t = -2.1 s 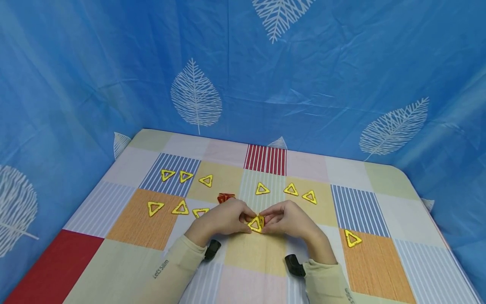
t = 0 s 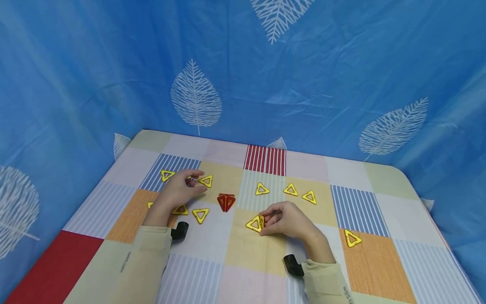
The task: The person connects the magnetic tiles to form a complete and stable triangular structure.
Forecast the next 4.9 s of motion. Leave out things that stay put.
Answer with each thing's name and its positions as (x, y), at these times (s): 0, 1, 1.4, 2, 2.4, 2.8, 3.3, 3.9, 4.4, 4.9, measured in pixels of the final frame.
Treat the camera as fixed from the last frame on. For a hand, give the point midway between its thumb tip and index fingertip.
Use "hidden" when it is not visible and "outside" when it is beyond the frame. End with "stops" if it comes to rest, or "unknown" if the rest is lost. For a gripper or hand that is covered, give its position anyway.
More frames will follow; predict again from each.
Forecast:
yellow and red triangle tile: (207, 182) (209, 183) (209, 181) (221, 175) (242, 188) (248, 204) (252, 213) (254, 217) stops
left hand: (206, 181) (208, 184) (208, 181) (223, 176) (245, 189) (251, 207) (254, 214) (256, 219) stops

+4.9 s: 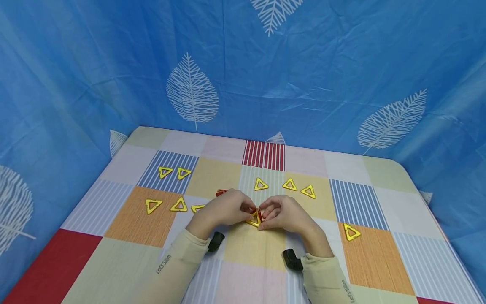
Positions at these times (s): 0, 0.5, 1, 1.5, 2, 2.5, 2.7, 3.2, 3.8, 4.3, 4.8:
yellow and red triangle tile: (308, 191) (308, 191) (308, 191) (308, 191) (308, 191) (309, 191) (309, 191) (309, 191) (309, 187) (296, 192) (281, 213)
right hand: (261, 220) (266, 218) (269, 215) (284, 204) (311, 191) (314, 194) (314, 195) (314, 194) (313, 186) (300, 194) (284, 214)

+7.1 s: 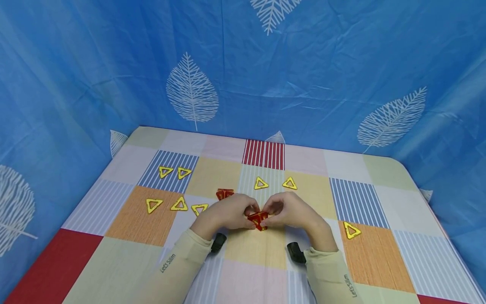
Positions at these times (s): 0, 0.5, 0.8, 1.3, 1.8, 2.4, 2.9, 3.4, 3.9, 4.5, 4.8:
joined yellow and red triangle tiles: (257, 220) (259, 218) (259, 217) (259, 218) (259, 218) (259, 217) (261, 215) (275, 209) (293, 205) (304, 198) (307, 196)
left hand: (259, 222) (258, 220) (255, 216) (256, 220) (256, 220) (256, 220) (255, 208) (239, 189) (264, 200) (262, 185) (261, 182)
right hand: (264, 221) (262, 221) (262, 219) (263, 221) (265, 221) (263, 219) (264, 217) (277, 211) (297, 204) (308, 197) (312, 195)

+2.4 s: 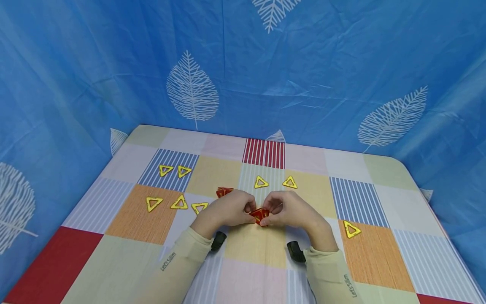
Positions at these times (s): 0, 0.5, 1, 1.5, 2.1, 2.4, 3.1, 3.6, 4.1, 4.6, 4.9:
joined yellow and red triangle tiles: (259, 216) (261, 215) (274, 209) (293, 204) (303, 196) (307, 194) (313, 193) (314, 194) (319, 192) stops
yellow and red triangle tile: (261, 182) (261, 182) (261, 182) (261, 182) (261, 182) (261, 182) (262, 184) (262, 198) (262, 219) stops
left hand: (256, 219) (255, 207) (239, 188) (264, 199) (263, 184) (261, 181) (261, 184) (263, 198) (263, 220) stops
right hand: (264, 218) (264, 216) (278, 210) (297, 203) (308, 196) (312, 194) (316, 189) (315, 187) (311, 185) (302, 180) (295, 180)

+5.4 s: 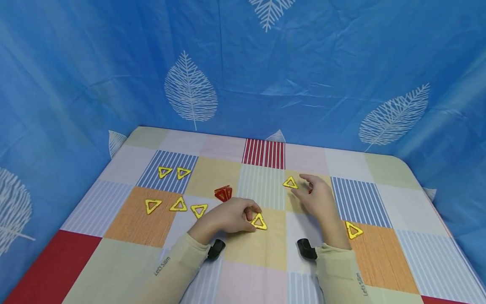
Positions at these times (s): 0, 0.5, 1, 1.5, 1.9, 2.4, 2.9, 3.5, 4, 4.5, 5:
yellow and red triangle tile: (290, 183) (290, 184) (289, 183) (286, 189) (277, 212) (269, 218) stops
left hand: (260, 224) (260, 224) (260, 224) (260, 224) (261, 221) (258, 222) (257, 222) (218, 188) (166, 163) (160, 167) (162, 171)
right hand: (298, 182) (294, 186) (292, 184) (288, 190) (279, 213) (270, 221) (266, 223) stops

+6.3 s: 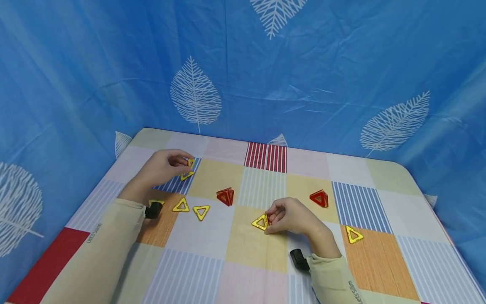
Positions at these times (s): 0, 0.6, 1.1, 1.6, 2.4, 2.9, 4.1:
yellow and red triangle tile: (190, 163) (245, 191) (256, 208) (260, 215) (261, 217) (260, 217) (256, 222)
left hand: (193, 164) (249, 193) (259, 212) (262, 217) (262, 220) (264, 220) (262, 225)

